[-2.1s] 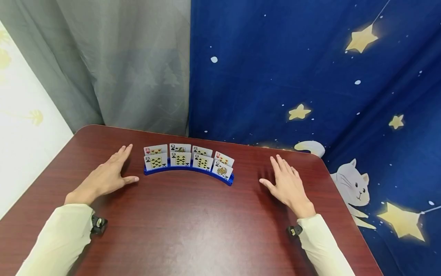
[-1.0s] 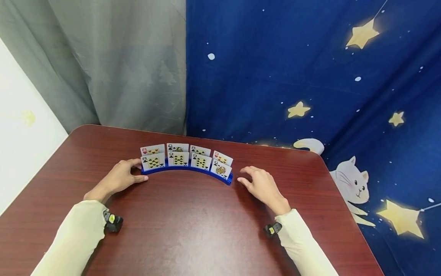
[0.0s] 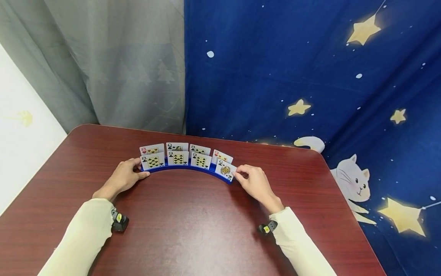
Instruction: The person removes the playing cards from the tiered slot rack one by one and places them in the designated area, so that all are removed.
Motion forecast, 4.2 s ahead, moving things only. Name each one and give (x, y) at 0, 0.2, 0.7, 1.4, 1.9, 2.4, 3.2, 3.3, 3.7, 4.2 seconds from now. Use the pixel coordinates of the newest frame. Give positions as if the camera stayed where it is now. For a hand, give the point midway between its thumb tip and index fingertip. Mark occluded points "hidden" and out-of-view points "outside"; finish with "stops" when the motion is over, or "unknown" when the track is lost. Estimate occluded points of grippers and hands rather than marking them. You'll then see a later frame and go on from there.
black king playing card: (225, 171) (231, 173) (245, 171) (247, 169) (243, 169) (243, 170) (240, 172) stops
nine of hearts playing card: (222, 158) (222, 158) (222, 158) (222, 158) (222, 158) (222, 158) (222, 158) (222, 159) (222, 159) (235, 156)
right hand: (230, 175) (235, 177) (250, 172) (251, 165) (248, 167) (248, 169) (229, 166) (227, 165) (227, 165) (239, 160)

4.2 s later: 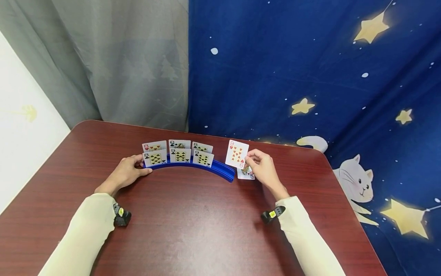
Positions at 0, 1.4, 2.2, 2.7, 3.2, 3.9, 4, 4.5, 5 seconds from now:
nine of hearts playing card: (237, 154) (262, 165) (261, 168) stops
right hand: (242, 158) (268, 165) (269, 169) (268, 167) (250, 161) (222, 161) (219, 161) (208, 161) (208, 160)

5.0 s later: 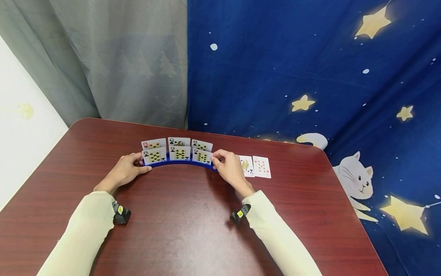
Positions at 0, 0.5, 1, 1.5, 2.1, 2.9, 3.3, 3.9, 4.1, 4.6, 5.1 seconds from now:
nine of spades playing card: (203, 156) (212, 158) (228, 159) (247, 157) (264, 162) (277, 166) (278, 168) stops
right hand: (207, 158) (216, 156) (233, 154) (252, 153) (269, 157) (284, 162) (285, 165) (284, 165) (283, 164) (267, 158) (247, 157)

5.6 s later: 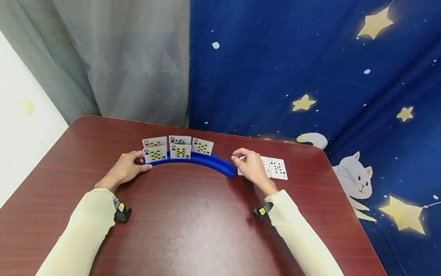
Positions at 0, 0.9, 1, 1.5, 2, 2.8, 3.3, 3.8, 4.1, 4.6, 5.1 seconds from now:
eight of clubs playing card: (203, 146) (202, 147) (202, 147) (216, 144) (232, 146) (258, 151) (272, 154) (283, 159) (289, 163) (293, 167) (293, 169)
right hand: (229, 156) (207, 150) (208, 150) (221, 147) (237, 148) (263, 151) (279, 152) (289, 157) (292, 161) (297, 165) (296, 168)

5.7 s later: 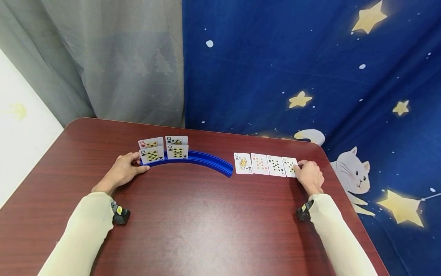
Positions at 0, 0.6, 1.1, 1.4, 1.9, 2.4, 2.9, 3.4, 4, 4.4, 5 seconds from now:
nine of clubs playing card: (178, 152) (178, 152) (178, 152) (178, 152) (178, 152) (178, 152) (178, 152) (178, 153) (190, 150) (204, 152) (227, 161)
right hand: (293, 165) (268, 153) (248, 151) (234, 151) (210, 151) (191, 152) (184, 152) (183, 153) (196, 150) (209, 153) (233, 161)

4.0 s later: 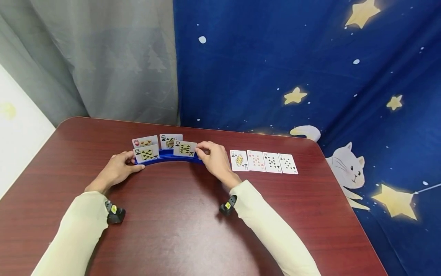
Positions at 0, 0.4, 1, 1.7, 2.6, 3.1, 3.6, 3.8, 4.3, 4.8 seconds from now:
nine of clubs playing card: (185, 149) (199, 150) (222, 158) (241, 180) (241, 183) (240, 185) (240, 185) (240, 185) (240, 185) hidden
right hand: (191, 149) (204, 151) (229, 158) (249, 179) (247, 183) (248, 181) (231, 158) (220, 155) (202, 150) (186, 146)

